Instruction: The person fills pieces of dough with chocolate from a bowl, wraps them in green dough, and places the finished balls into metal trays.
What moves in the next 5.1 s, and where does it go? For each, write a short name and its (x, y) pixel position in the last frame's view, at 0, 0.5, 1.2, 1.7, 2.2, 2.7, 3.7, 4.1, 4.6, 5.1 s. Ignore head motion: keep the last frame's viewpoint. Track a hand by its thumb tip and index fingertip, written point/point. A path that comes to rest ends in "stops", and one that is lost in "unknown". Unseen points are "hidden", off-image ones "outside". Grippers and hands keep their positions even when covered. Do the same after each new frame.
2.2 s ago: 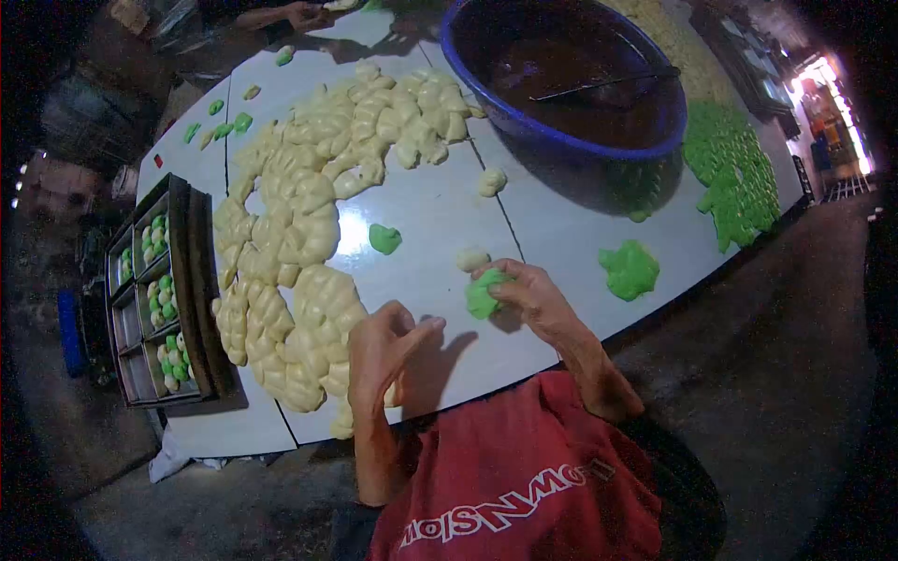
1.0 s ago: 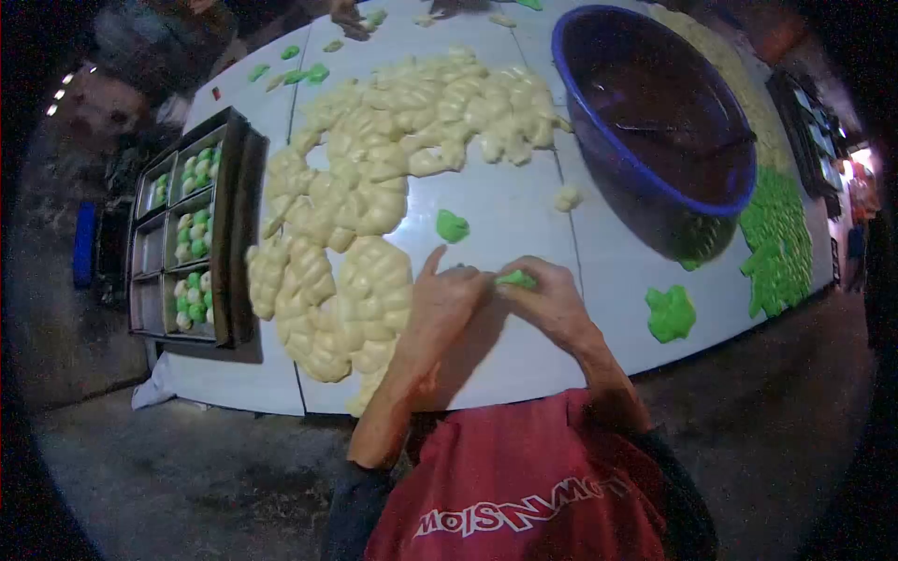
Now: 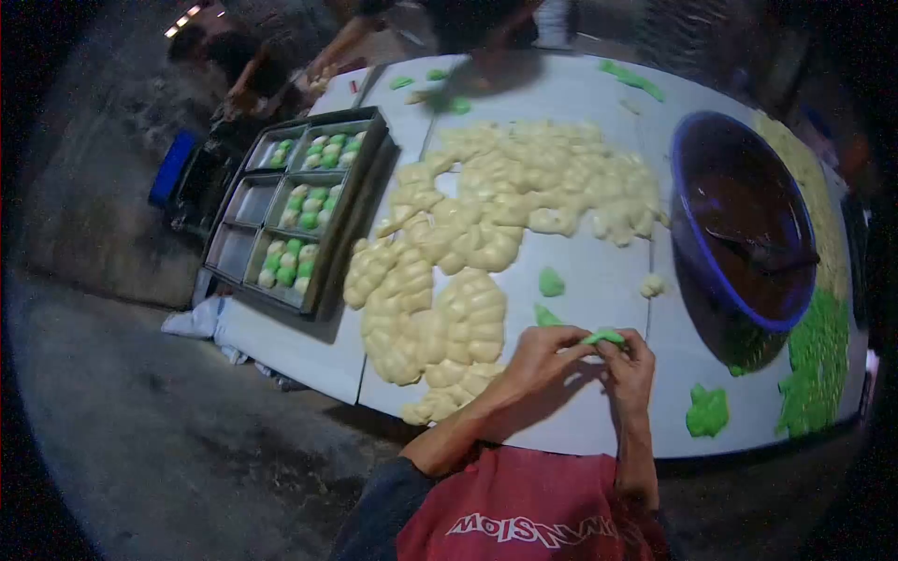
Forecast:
large green dough piece: (605, 338) (653, 354) (694, 233) (735, 252) (654, 308) (620, 330) (605, 381) (612, 352) (603, 365) (603, 365)
left hand: (590, 357)/(590, 338) (680, 376)/(660, 296) (610, 327)/(610, 313) (659, 313)/(661, 302) (639, 303)/(637, 297) (625, 305)/(626, 305) (606, 384)/(606, 363) (614, 333)/(614, 327) (593, 340)/(592, 314) (547, 320)/(552, 300)
right hand: (600, 344)/(604, 332) (682, 350)/(677, 335) (692, 250)/(690, 239) (741, 223)/(733, 225) (654, 330)/(671, 294) (624, 347)/(626, 321) (607, 393)/(617, 375) (615, 358)/(633, 338) (629, 345)/(637, 337) (667, 287)/(659, 275)

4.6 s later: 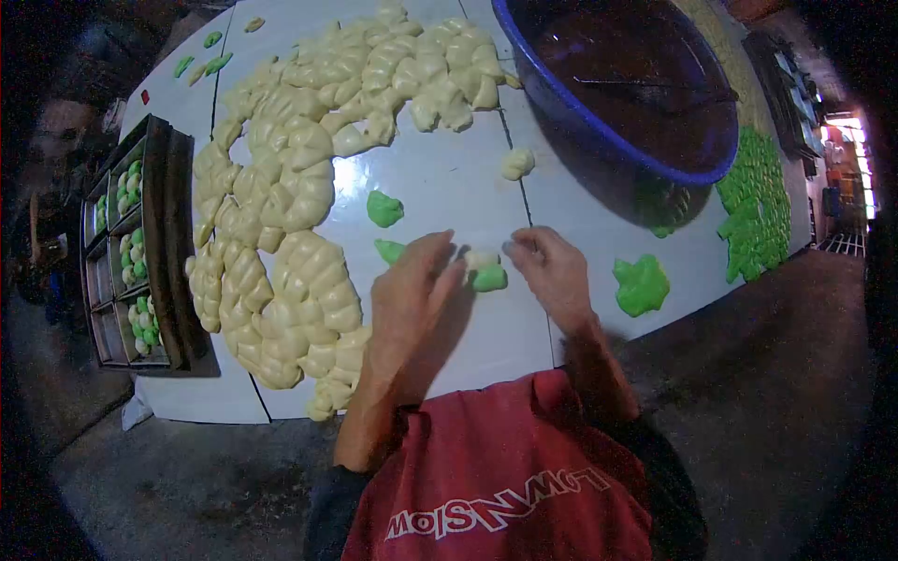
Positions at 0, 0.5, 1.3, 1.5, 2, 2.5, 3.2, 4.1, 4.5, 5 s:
cream dough piece: (516, 164) (527, 168) (465, 221) (467, 226) (501, 233) (574, 52) (578, 88) (500, 154) (501, 179) (492, 205)
left hand: (454, 267)/(442, 233) (387, 264)/(382, 238) (465, 234)/(457, 219) (449, 234)/(444, 216) (542, 256)/(477, 154) (470, 208)/(457, 180) (496, 196)/(491, 175) (502, 165)/(487, 146) (492, 155)/(492, 151) (502, 200)/(508, 186)
right hand: (508, 252)/(518, 235) (535, 164)/(521, 152) (464, 216)/(456, 216) (471, 218)/(471, 208) (528, 210)/(512, 199) (575, 53)/(573, 49) (568, 55)/(560, 68) (516, 181)/(511, 154) (505, 200)/(502, 164) (501, 188)/(516, 179)

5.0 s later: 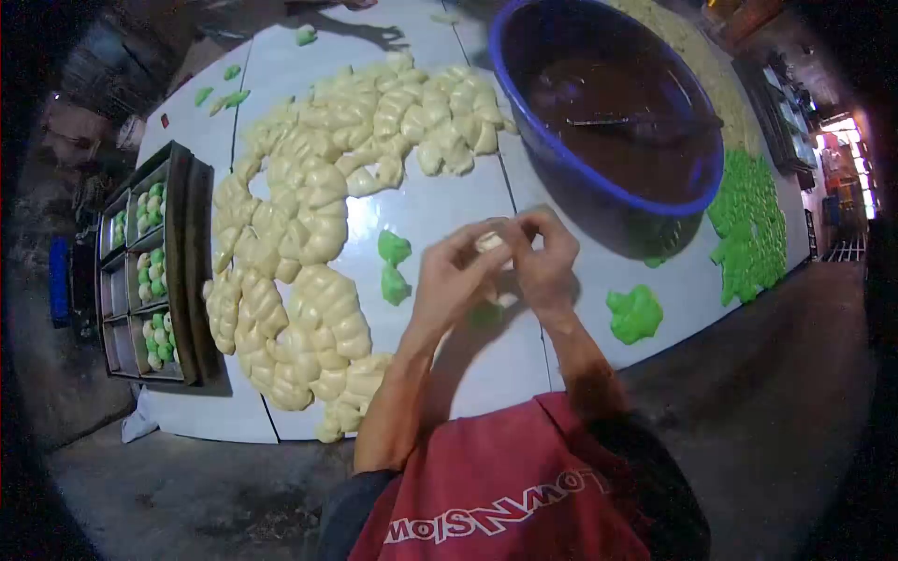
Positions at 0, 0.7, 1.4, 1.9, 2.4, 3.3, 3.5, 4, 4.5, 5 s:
large green dough piece: (484, 314) (484, 314) (505, 324) (395, 366) (112, 371) (122, 344) stops
cream dough ball: (486, 295) (490, 295) (437, 326) (389, 353) (105, 366) (113, 342) stops
cream dough piece: (490, 244) (489, 333) (507, 332) (398, 385) (114, 382) hidden hidden (119, 358) stops
left hand: (497, 240)/(503, 227) (487, 292)/(485, 284) (504, 328)/(494, 295) (409, 393)/(395, 346) (119, 384)/(107, 362) (123, 349)/(115, 330) (120, 345)/(107, 326) (147, 391)/(135, 384) (226, 361)/(217, 346) (338, 250)/(332, 234)
right hand: (497, 228)/(510, 220) (497, 331)/(509, 317) (507, 308)/(500, 297) (468, 321)/(463, 312) (477, 282)/(482, 276) (449, 296)/(460, 286) (446, 301)/(455, 293) (464, 293)/(472, 274) (572, 231)/(586, 192) (467, 158)/(477, 145)

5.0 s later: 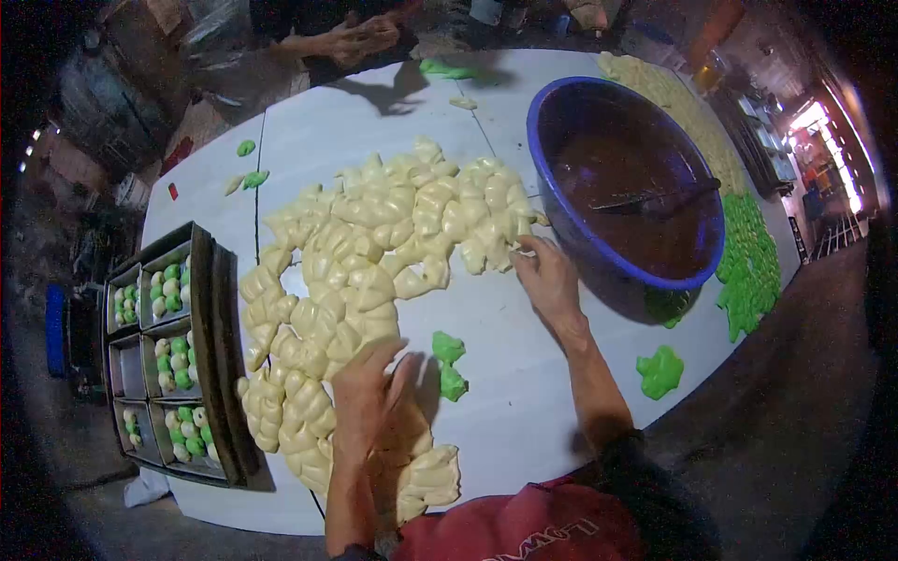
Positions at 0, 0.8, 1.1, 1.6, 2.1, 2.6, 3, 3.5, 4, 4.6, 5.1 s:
cream dough piece: hidden (413, 280) (393, 277) (475, 284) (475, 292) (554, 360) (523, 368) (534, 379) (571, 385) (603, 222) (619, 252)
left hand: (409, 359)/(401, 344) (384, 302)/(382, 292) (370, 298)/(366, 287) (373, 303)/(359, 285) (444, 303)/(447, 278) (460, 306)/(472, 287) (535, 386)/(515, 359) (526, 383)/(515, 357) (612, 410)/(567, 332) (527, 370)/(521, 344) (522, 378)/(516, 352)
right hand: (516, 258)/(522, 244) (435, 294)/(437, 267) (398, 294)/(406, 277) (498, 262)/(482, 254) (471, 296)/(476, 279) (556, 348)/(547, 344) (534, 367)/(524, 345) (538, 375)/(534, 363) (589, 397)/(574, 367) (608, 227)/(606, 220) (608, 247)/(607, 250)

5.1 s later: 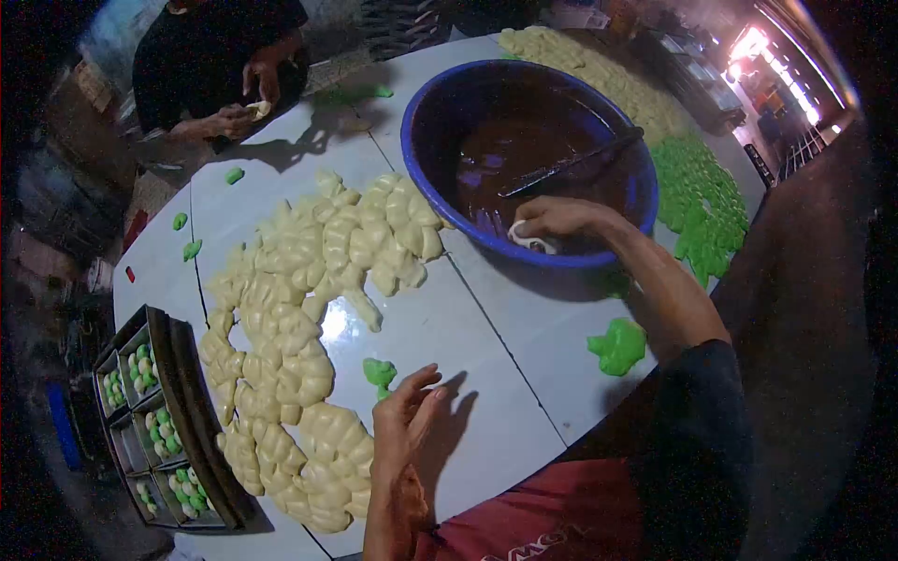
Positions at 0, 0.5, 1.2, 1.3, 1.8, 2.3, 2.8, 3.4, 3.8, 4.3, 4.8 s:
cream dough piece: (530, 237) (547, 324) (456, 449) (438, 453) (391, 456) (384, 468) (388, 464) (377, 471) (370, 470) (380, 479) (380, 469)
left hand: (439, 392)/(432, 368) (471, 423)/(467, 391) (408, 478)/(441, 481) (388, 480)/(414, 488) (352, 484)/(360, 472) (346, 479)/(363, 469) (358, 487)/(366, 474) (332, 494)/(344, 481) (327, 490)/(338, 481) (341, 500)/(352, 484) (331, 488)/(356, 481)
right hand: (516, 235)/(519, 237) (555, 312)/(538, 309) (461, 448)/(443, 439) (439, 463)/(420, 451) (373, 494)/(377, 465) (374, 490)/(376, 472) (364, 491)/(359, 480) (340, 485)/(350, 485) (332, 487)/(342, 488) (332, 498)/(339, 487) (346, 504)/(349, 486)

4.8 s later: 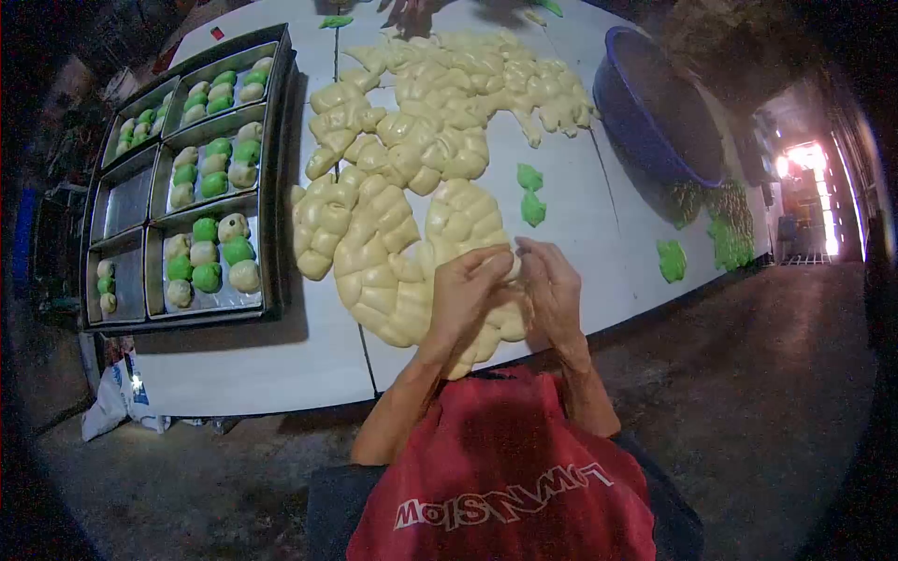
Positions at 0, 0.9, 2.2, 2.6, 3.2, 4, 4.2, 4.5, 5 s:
small green dough lump: (529, 177) (529, 176) (597, 186) (540, 177) (592, 192) (576, 198) (584, 202) (582, 193) (588, 194)
green dough scrap: (533, 209) (533, 209) (519, 201) (511, 195) (548, 178) (535, 178) (531, 178) stops
cream dough piece: (512, 264) hidden (579, 253) stops
left hand: (494, 250)/(510, 255) (487, 270)/(484, 253) (516, 190)/(517, 182) (506, 179)/(513, 183) (547, 186)/(552, 156) (551, 190)/(549, 182) (530, 194)/(535, 174) (609, 216)/(593, 188) (614, 204)/(604, 195)
right hand: (513, 268)/(516, 252) (541, 185)/(545, 159) (609, 169)/(600, 156) (542, 179)/(557, 154) (612, 177)/(593, 173) (561, 193)/(563, 189) (585, 199)/(581, 190) (609, 194)/(599, 177) (619, 196)/(616, 191)

